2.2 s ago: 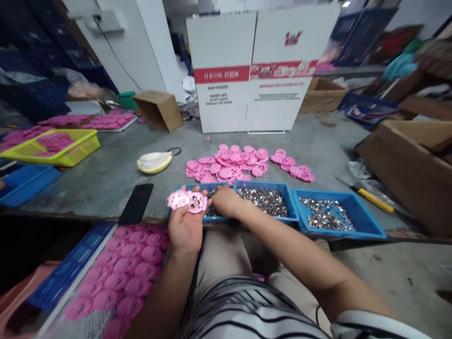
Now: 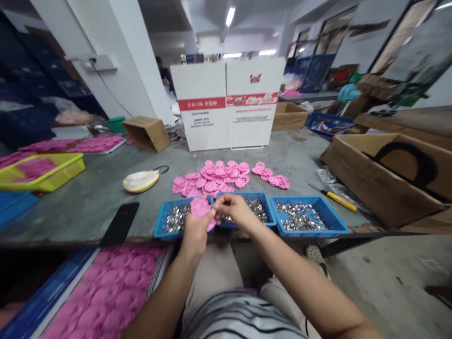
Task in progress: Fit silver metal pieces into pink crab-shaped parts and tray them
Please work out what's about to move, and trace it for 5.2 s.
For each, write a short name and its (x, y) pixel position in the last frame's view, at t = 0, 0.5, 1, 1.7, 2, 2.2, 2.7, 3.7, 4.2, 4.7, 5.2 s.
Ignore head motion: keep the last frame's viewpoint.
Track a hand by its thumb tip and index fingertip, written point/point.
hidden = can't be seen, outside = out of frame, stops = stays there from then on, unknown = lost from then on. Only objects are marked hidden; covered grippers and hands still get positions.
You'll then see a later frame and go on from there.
pink crab-shaped plastic part: (203, 212) (207, 215) (207, 213) (209, 218) (209, 218) (209, 217) (207, 213) (222, 225) (224, 225) (224, 225) (227, 220)
left hand: (221, 209)/(208, 197) (219, 210)/(218, 195) (220, 220)/(207, 203) (223, 227)/(210, 209) (223, 226)/(211, 209) (223, 224)/(211, 206) (217, 218)/(208, 199) (225, 216)/(227, 209) (227, 217)/(231, 211) (228, 217)/(231, 210) (244, 224)/(234, 212)
right hand: (207, 205)/(216, 211) (215, 208)/(222, 211) (219, 209)/(226, 216) (214, 211)/(223, 219) (214, 212)/(222, 218) (215, 213)/(225, 211) (274, 196)/(274, 195) (291, 207)/(285, 206) (287, 208)/(290, 210) (287, 210)/(286, 208) (242, 221)/(248, 222)

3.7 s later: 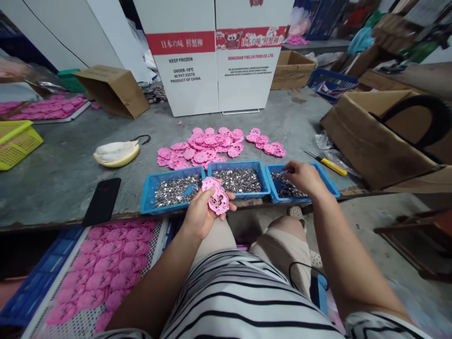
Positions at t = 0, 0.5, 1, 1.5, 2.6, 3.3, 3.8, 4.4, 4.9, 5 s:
left hand: (218, 187)/(220, 179) (220, 188)/(225, 181) (222, 188)/(225, 180) (239, 194)/(228, 182) (235, 195)/(225, 182) (235, 194)/(225, 182) (237, 195)/(227, 184) (232, 193)/(222, 184) stops
right hand: (287, 174)/(281, 174) (283, 175)/(286, 177) (282, 177)/(282, 175) (237, 192)/(244, 193) (234, 196)/(231, 196) (236, 195)/(235, 194) (236, 196)/(232, 196) (233, 195)/(230, 196) (232, 196)/(234, 198) (232, 196)/(234, 198)

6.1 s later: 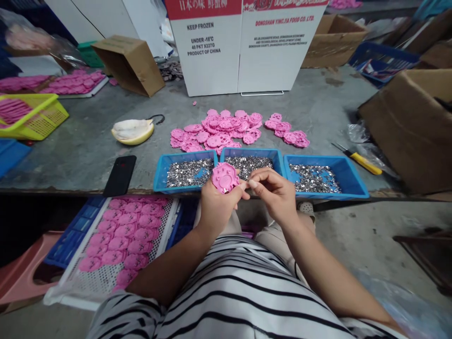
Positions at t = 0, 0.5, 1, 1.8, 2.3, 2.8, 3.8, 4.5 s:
pink crab-shaped plastic part: (225, 178) (227, 182) (219, 176) (233, 183) (238, 187) (239, 187) (237, 185) (235, 184)
left hand: (248, 182)/(239, 173) (250, 184)/(239, 174) (243, 180)/(233, 168) (238, 172)/(241, 174) (239, 169)/(244, 175) (240, 170)/(245, 175) (240, 170)/(248, 173) (234, 170)/(245, 174)

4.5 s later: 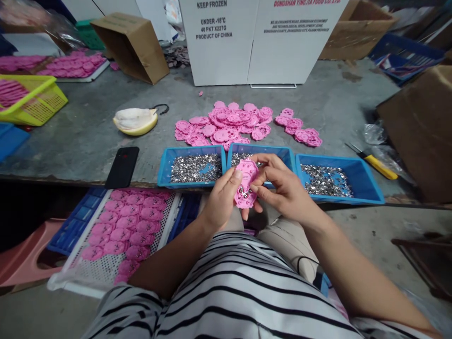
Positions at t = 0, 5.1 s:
right hand: (253, 185)/(256, 193) (323, 188)/(319, 198)

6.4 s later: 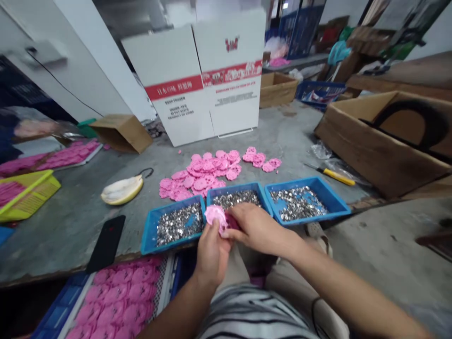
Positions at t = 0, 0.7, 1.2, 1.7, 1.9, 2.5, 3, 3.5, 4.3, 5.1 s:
pink crab-shaped plastic part: (220, 221) (224, 242) (223, 245) (221, 232) (216, 231) (206, 233) (203, 232) (207, 240) (208, 238) (203, 233)
left hand: (221, 214)/(222, 206) (224, 224)/(228, 226) (227, 225)/(226, 226) (241, 222)/(224, 212) (238, 224)/(221, 214) (223, 230)/(212, 219) (198, 212)/(211, 213) (204, 215)/(215, 211) (205, 220)/(216, 219) (217, 225)/(211, 219)
right hand: (227, 222)/(230, 217) (252, 200)/(243, 200) (246, 196)/(239, 199) (232, 226)/(237, 225) (230, 230)/(236, 229) (216, 235)/(230, 232) (220, 221)/(227, 226) (214, 231)/(227, 244) (242, 203)/(239, 203) (234, 210)/(233, 208)

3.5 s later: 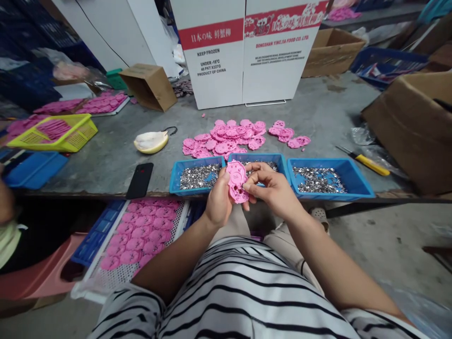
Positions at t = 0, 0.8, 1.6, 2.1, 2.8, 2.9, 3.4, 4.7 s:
pink crab-shaped plastic part: (237, 182) (237, 183) (229, 182) (230, 178) (229, 177) (231, 176) (231, 179) (219, 179)
left hand: (232, 167)/(241, 167) (233, 171)/(240, 175) (240, 180)/(233, 176) (249, 182)/(233, 175) (234, 174)/(234, 168) (229, 173)/(235, 163) (235, 184)/(234, 160) (218, 180)/(219, 161)
right hand: (240, 181)/(250, 194) (262, 172)/(258, 172) (254, 175)/(254, 173) (248, 185)/(243, 187) (243, 177)/(249, 184) (243, 177)/(249, 183) (241, 182)/(244, 186) (257, 171)/(252, 171)

